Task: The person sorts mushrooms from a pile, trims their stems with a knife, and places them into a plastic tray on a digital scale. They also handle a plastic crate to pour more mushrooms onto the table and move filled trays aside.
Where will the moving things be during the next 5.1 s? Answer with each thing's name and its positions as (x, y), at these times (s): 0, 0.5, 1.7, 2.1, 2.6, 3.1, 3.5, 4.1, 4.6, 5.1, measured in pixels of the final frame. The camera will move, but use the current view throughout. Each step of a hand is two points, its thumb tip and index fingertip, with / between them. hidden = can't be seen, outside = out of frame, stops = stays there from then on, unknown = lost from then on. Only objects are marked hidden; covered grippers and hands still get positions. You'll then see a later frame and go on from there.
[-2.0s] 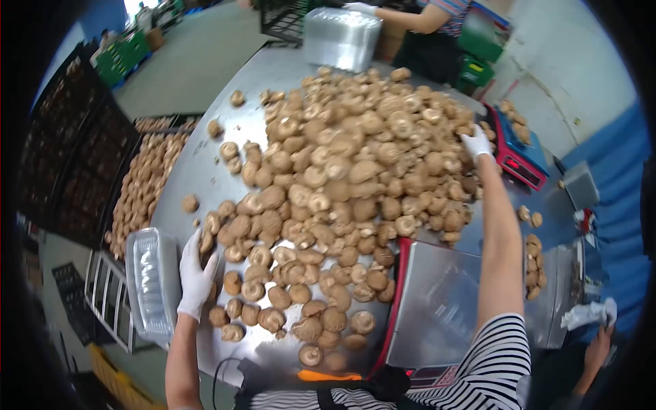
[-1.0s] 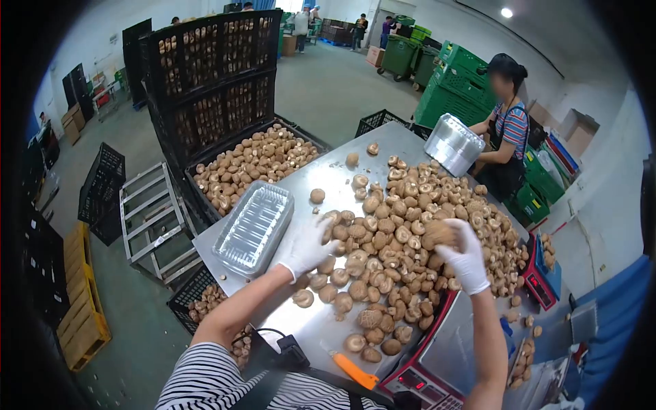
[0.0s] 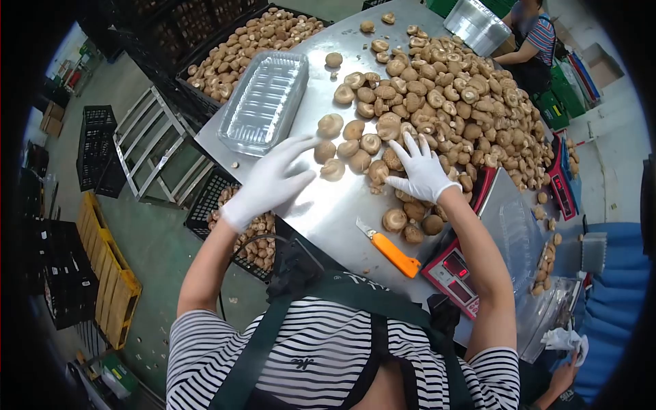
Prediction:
handful of brown mushrooms: hidden hidden hidden hidden (349, 158) (360, 144) (391, 141) (437, 148) (527, 238) (513, 237)
round tan mushroom: hidden hidden hidden (330, 124) (325, 111) (339, 113) hidden hidden hidden hidden
round brown mushroom: hidden hidden hidden hidden hidden hidden hidden (354, 74) (377, 57) (536, 192)
left hand: (312, 175)/(318, 141) (360, 138)/(357, 114) (344, 138)/(342, 111) (327, 127)/(325, 110) (312, 107)/(333, 108) (348, 117)/(340, 103) (358, 82)/(355, 69) (356, 80)/(352, 70) (390, 63)/(381, 55) (529, 199)/(544, 182)
right hand: (389, 181)/(396, 140) (396, 217)/(408, 185) (390, 146)/(391, 130) (350, 168)/(343, 136) (353, 171)/(345, 142) (352, 153)/(355, 125) (396, 108)/(379, 103) (462, 121)/(437, 113) (539, 223)/(543, 208) (533, 240)/(544, 221)

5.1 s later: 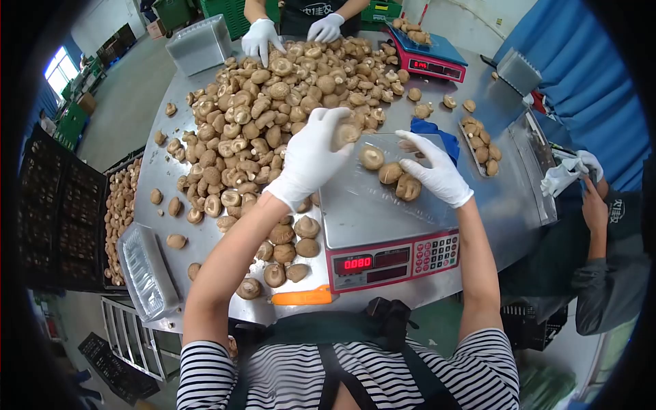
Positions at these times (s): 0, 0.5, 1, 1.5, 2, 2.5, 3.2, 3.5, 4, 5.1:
round brown mushroom: (346, 132) (370, 176) (359, 177) stops
small brown mushroom: hidden hidden hidden hidden (225, 228) (220, 224) (212, 218) stops
brown shiitake mushroom: hidden hidden hidden hidden hidden hidden hidden hidden (173, 193) (200, 345)
left hand: (348, 145)/(344, 112) (375, 187)/(386, 154) (360, 180)/(361, 152) (267, 183)/(260, 155) (222, 228)/(220, 220) (208, 219)/(211, 216) (207, 236)/(201, 220) (182, 202)/(176, 194) (180, 190)/(174, 187) (206, 344)/(209, 346)
right hand: (400, 169)/(398, 136) (419, 167)/(411, 149) (400, 169)/(394, 152) (388, 182)/(377, 159) (276, 204)/(273, 189) (226, 189)/(217, 172) (203, 177)/(196, 156) (204, 184)/(201, 162) (227, 175)/(227, 159) (223, 188)/(218, 171)

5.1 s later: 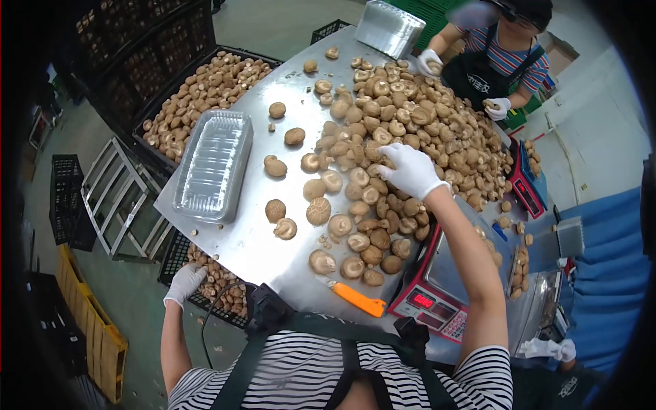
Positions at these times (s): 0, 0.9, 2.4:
round brown mushroom: (275, 210) (275, 209) (320, 184)
left hand: (205, 270)/(202, 273) (267, 217)/(268, 215) (316, 167)/(335, 176)
right hand: (378, 171)/(381, 154) (339, 153)/(346, 142) (334, 203)/(339, 192)

